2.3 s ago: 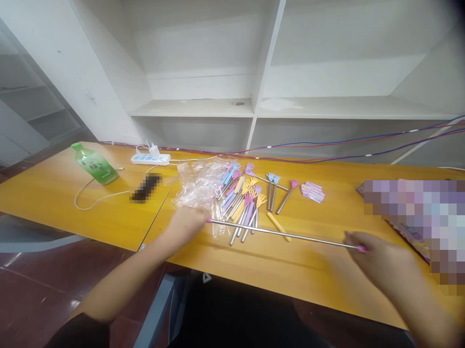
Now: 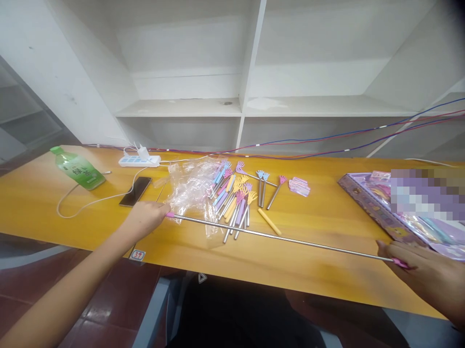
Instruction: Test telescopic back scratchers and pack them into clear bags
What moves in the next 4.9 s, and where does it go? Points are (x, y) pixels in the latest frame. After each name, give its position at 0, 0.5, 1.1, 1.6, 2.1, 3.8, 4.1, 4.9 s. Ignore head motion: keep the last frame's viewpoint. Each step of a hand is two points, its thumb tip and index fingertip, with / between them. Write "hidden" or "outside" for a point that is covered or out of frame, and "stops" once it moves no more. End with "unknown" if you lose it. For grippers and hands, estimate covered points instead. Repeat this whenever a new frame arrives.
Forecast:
pink telescopic back scratcher: (280, 239) (282, 226) (245, 203) (261, 200) (295, 192) (274, 197) (269, 205) (263, 208)
clear plastic bag: (211, 220) (211, 220) hidden hidden (213, 231) hidden (236, 214) (243, 209)
left hand: (162, 209)/(161, 216) (175, 208)/(172, 213) (226, 202)/(228, 204) (243, 211)/(246, 208) (218, 201)/(222, 201) unknown

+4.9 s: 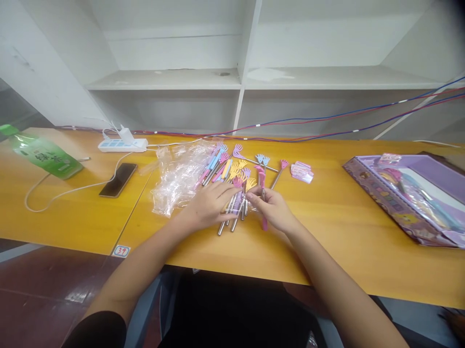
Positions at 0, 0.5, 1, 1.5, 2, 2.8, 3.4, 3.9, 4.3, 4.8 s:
pink telescopic back scratcher: (263, 196) (260, 201) (261, 196) (259, 197) (257, 197) (259, 201) (255, 204) (255, 202) (254, 203) (257, 205)
clear plastic bag: (240, 198) (240, 203) (239, 202) (234, 191) (235, 196) (234, 198) (234, 203) stops
left hand: (238, 213)/(241, 192) (240, 212)/(248, 194) (237, 205)/(242, 193) (229, 196)/(233, 184) (231, 198)/(238, 187) (230, 200)/(239, 193) (236, 206)/(243, 195) (236, 204)/(241, 190) (234, 205)/(245, 192) (238, 212)/(245, 192)
right hand: (246, 194)/(249, 201) (239, 204)/(242, 200) (240, 198)/(249, 197) unknown

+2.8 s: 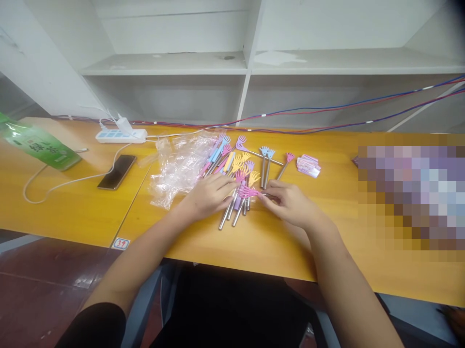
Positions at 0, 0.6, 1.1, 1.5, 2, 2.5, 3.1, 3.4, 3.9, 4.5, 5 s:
pink telescopic back scratcher: (262, 195) (258, 199) (258, 196) (257, 198) (260, 200) (258, 201) (257, 202) (251, 203) (251, 204) (260, 196) (260, 196)
clear plastic bag: (237, 192) (236, 197) (234, 194) (233, 197) (234, 198) (228, 198) (229, 200) (235, 201) (238, 201) (229, 194) (232, 195)
left hand: (232, 194)/(242, 187) (238, 201)/(246, 189) (238, 198)/(244, 184) (237, 200)/(248, 186) (241, 207)/(248, 186) (228, 187)/(228, 190) (236, 193)/(236, 191) (243, 204)/(237, 199) (245, 207)/(241, 199) (236, 200)/(240, 185) (231, 196)/(243, 184)
right hand: (258, 195)/(267, 207) (254, 200)/(262, 210) (256, 196)/(266, 201) (255, 201)/(266, 204) (258, 203)/(266, 205) (255, 203)/(261, 205) (253, 204)/(264, 199) (251, 202)/(249, 199) (251, 202)/(249, 204) (262, 193)/(270, 199) (261, 193)/(270, 198)

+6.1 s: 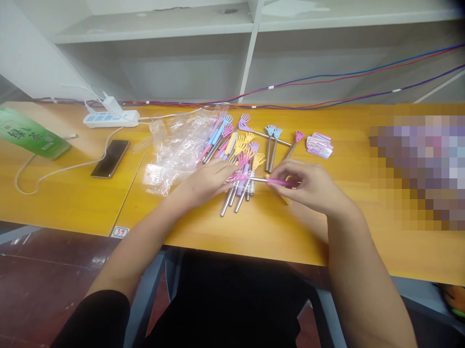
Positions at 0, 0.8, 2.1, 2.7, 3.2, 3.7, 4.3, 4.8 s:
pink telescopic back scratcher: (264, 181) (268, 185) (259, 182) (249, 170) (242, 173) (239, 177) (241, 186) (231, 188)
clear plastic bag: (231, 180) (230, 181) (235, 178) (230, 167) (234, 172) (234, 177) (237, 185) (245, 190)
left hand: (236, 184)/(242, 171) (236, 188)/(236, 168) (238, 183)/(242, 185) (233, 174)/(239, 175) (236, 178)/(244, 176) (237, 177)/(242, 175) (243, 187)/(248, 185) (244, 186)/(248, 185)
right hand: (270, 184)/(272, 184) (276, 190)/(279, 192) (263, 186)/(265, 186) (281, 179)/(280, 175) (273, 177)/(267, 171) (270, 180)/(268, 178) (264, 192)/(262, 189) (260, 198)/(248, 183)

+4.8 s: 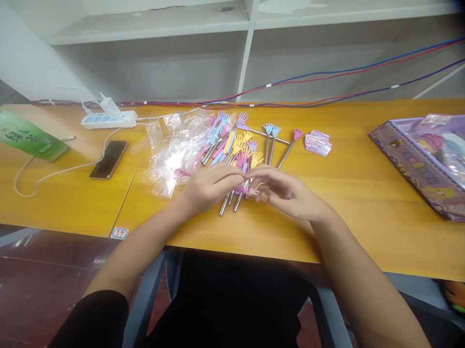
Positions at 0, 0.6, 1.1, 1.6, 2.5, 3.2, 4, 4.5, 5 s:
pink telescopic back scratcher: (229, 188) (229, 181) (233, 186) (237, 192) (237, 200) (241, 186) (236, 190) (240, 180) (232, 162)
clear plastic bag: (243, 189) (239, 181) (241, 185) (242, 191) (242, 199) (243, 186) (239, 190) (242, 179) (234, 170)
left hand: (241, 185)/(246, 184) (241, 185)/(240, 174) (248, 193)/(239, 183) (244, 186)/(236, 185) (249, 196)/(247, 193) (242, 180)/(235, 182) (245, 186)/(247, 183) (241, 182)/(242, 176) (217, 153)/(231, 149)
right hand: (258, 197)/(245, 182) (270, 176)/(264, 177) (277, 170)/(267, 174) (272, 170)/(264, 172) (248, 187)/(250, 186) (252, 189)/(251, 179) (243, 192)/(239, 184) (274, 164)/(274, 165) (250, 210)/(249, 205)

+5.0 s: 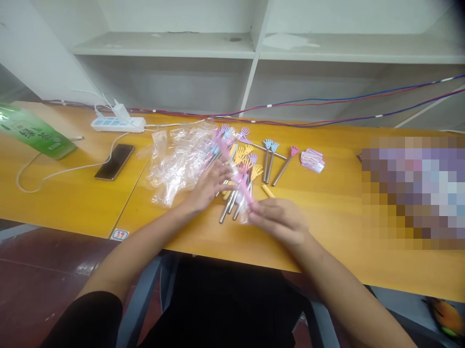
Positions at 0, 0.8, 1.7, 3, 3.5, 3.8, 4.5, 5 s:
pink telescopic back scratcher: (234, 171) (221, 225) (221, 229) (226, 239) stops
clear plastic bag: (235, 179) (219, 221) (219, 225) (225, 230) (225, 235) stops
small purple label card: hidden hidden hidden (323, 157) (249, 174) (248, 178) (237, 192) (235, 189)
left hand: (223, 162)/(234, 160) (245, 187)/(245, 174) (240, 185)/(244, 178) (231, 176)/(247, 172) (225, 169)/(249, 175) (224, 170)/(246, 176) (226, 171)/(251, 174) (240, 181)/(248, 164)
right hand: (249, 218)/(248, 213) (250, 181)/(255, 173) (252, 183)/(250, 185) (327, 156)/(333, 156) (255, 179)/(260, 173) (256, 181)/(255, 176) (251, 190)/(240, 186) (246, 183)/(247, 167)

